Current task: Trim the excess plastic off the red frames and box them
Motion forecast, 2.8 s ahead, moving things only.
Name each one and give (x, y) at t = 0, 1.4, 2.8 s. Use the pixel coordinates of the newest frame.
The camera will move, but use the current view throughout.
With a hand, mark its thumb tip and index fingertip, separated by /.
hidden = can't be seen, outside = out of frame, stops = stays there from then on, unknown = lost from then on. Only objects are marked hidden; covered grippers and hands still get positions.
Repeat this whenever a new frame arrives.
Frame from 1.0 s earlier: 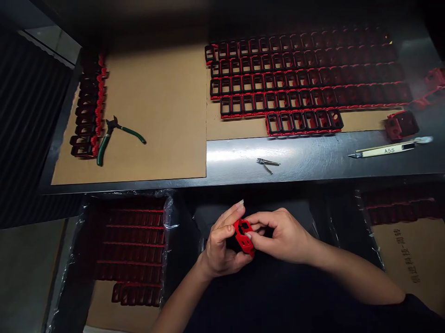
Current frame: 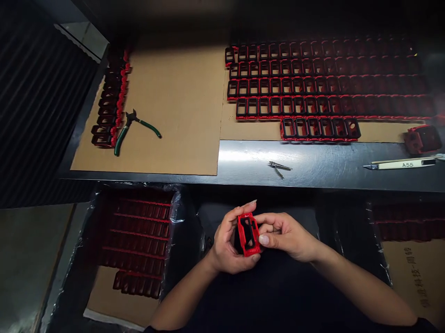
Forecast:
red and black plastic frame: (248, 234) (252, 225) (256, 224)
left hand: (260, 262)/(242, 210) (264, 248)/(248, 202) (264, 244)/(250, 200)
right hand: (258, 241)/(243, 228) (260, 227)/(253, 217) (264, 225)/(251, 215)

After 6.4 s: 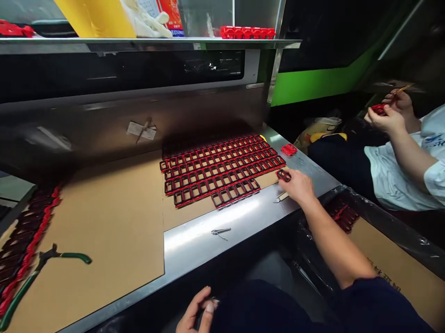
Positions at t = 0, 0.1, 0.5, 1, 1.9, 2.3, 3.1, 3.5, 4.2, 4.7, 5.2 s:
red and black plastic frame: hidden hidden (212, 293) (213, 320) (212, 318) (213, 319) (208, 314) (209, 317) (210, 322) (212, 321) (216, 327)
red and black plastic frame: (284, 175) (265, 199) (218, 293) (225, 300) (223, 306) (224, 306) (220, 302) (221, 302) (220, 304) (221, 303) (225, 308)
right hand: (280, 184)/(280, 175) (262, 209)/(258, 197) (227, 319)/(213, 269) outside/(215, 281) (231, 309)/(232, 307) (232, 314)/(234, 306) (231, 330)/(220, 278) outside/(216, 284) (230, 332)/(214, 285) (229, 332)/(215, 285) (232, 302)/(227, 302)

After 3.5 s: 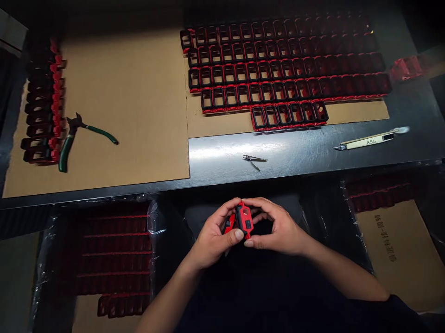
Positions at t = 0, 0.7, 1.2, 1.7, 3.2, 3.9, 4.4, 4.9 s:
left hand: (244, 232)/(240, 201) (250, 241)/(241, 199) (249, 238)/(240, 199) (249, 243)/(245, 202) (254, 234)/(242, 198) (241, 231)/(237, 198) stops
right hand: (245, 244)/(239, 203) (246, 240)/(238, 204) (245, 239)/(238, 203) (256, 224)/(247, 220) (254, 223)/(247, 227) (258, 219)/(248, 212) (253, 232)/(253, 231) (256, 229)/(246, 218)

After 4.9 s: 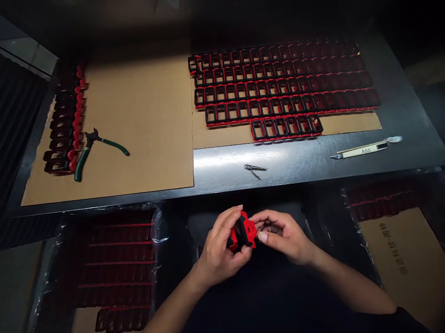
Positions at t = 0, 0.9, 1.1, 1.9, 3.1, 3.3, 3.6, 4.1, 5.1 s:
small metal nail clipper: (254, 169) (254, 169) (254, 169) (254, 169) (264, 242) (263, 242) (264, 242) (265, 244) (255, 167)
red and black plastic frame: (232, 240) (236, 240) (233, 243) (237, 237) (229, 243) (229, 244) (230, 243) (231, 246) (215, 244)
red and black plastic frame: (247, 229) (252, 230) (252, 234) (253, 233) (247, 236) (247, 237) (248, 237) (248, 239) (229, 239)
left hand: (243, 240)/(243, 210) (246, 242)/(231, 216) (249, 248)/(229, 214) (256, 252)/(243, 203) (254, 255)/(243, 213) (254, 256)/(242, 214) (254, 257)/(243, 213) (257, 262)/(245, 215) (243, 263)/(220, 223)
right hand: (257, 235)/(248, 225) (252, 240)/(250, 232) (257, 238)/(252, 232) (255, 230)/(254, 229) (263, 257)/(261, 254) (261, 256)/(260, 253) (263, 256)/(261, 252) (265, 257)/(261, 256) (258, 177)/(259, 173)

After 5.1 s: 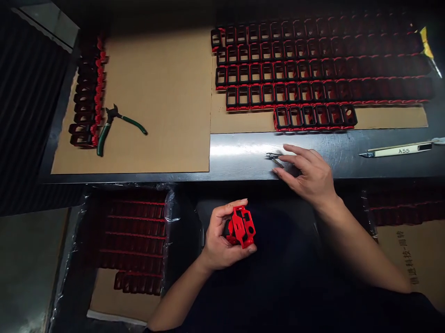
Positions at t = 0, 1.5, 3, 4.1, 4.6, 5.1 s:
red and black plastic frame: (229, 229) (240, 235) (245, 225) (268, 207) (267, 206) (266, 205)
red and black plastic frame: (243, 227) (257, 237) (255, 218) (416, 214) (390, 233) (378, 235)
left hand: (256, 252)/(235, 210) (277, 269)/(250, 217) (265, 249)/(255, 205) (277, 208)/(272, 206) unknown
right hand: (277, 169)/(279, 164) (284, 230)/(267, 221) (262, 226)/(256, 223) (402, 209)/(403, 210) (391, 231)/(393, 231) (387, 236)/(384, 225)

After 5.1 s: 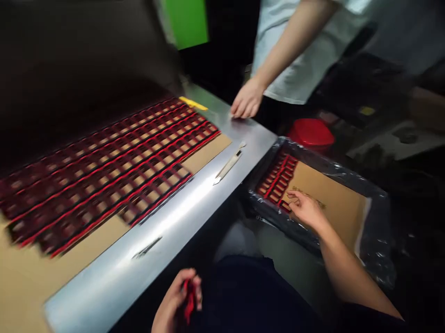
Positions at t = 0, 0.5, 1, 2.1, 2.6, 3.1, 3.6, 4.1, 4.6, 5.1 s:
red and black plastic frame: (163, 322) (151, 331) outside outside outside outside outside outside outside outside
right hand: (288, 207)/(283, 199) outside outside outside outside outside outside outside outside (177, 323)/outside

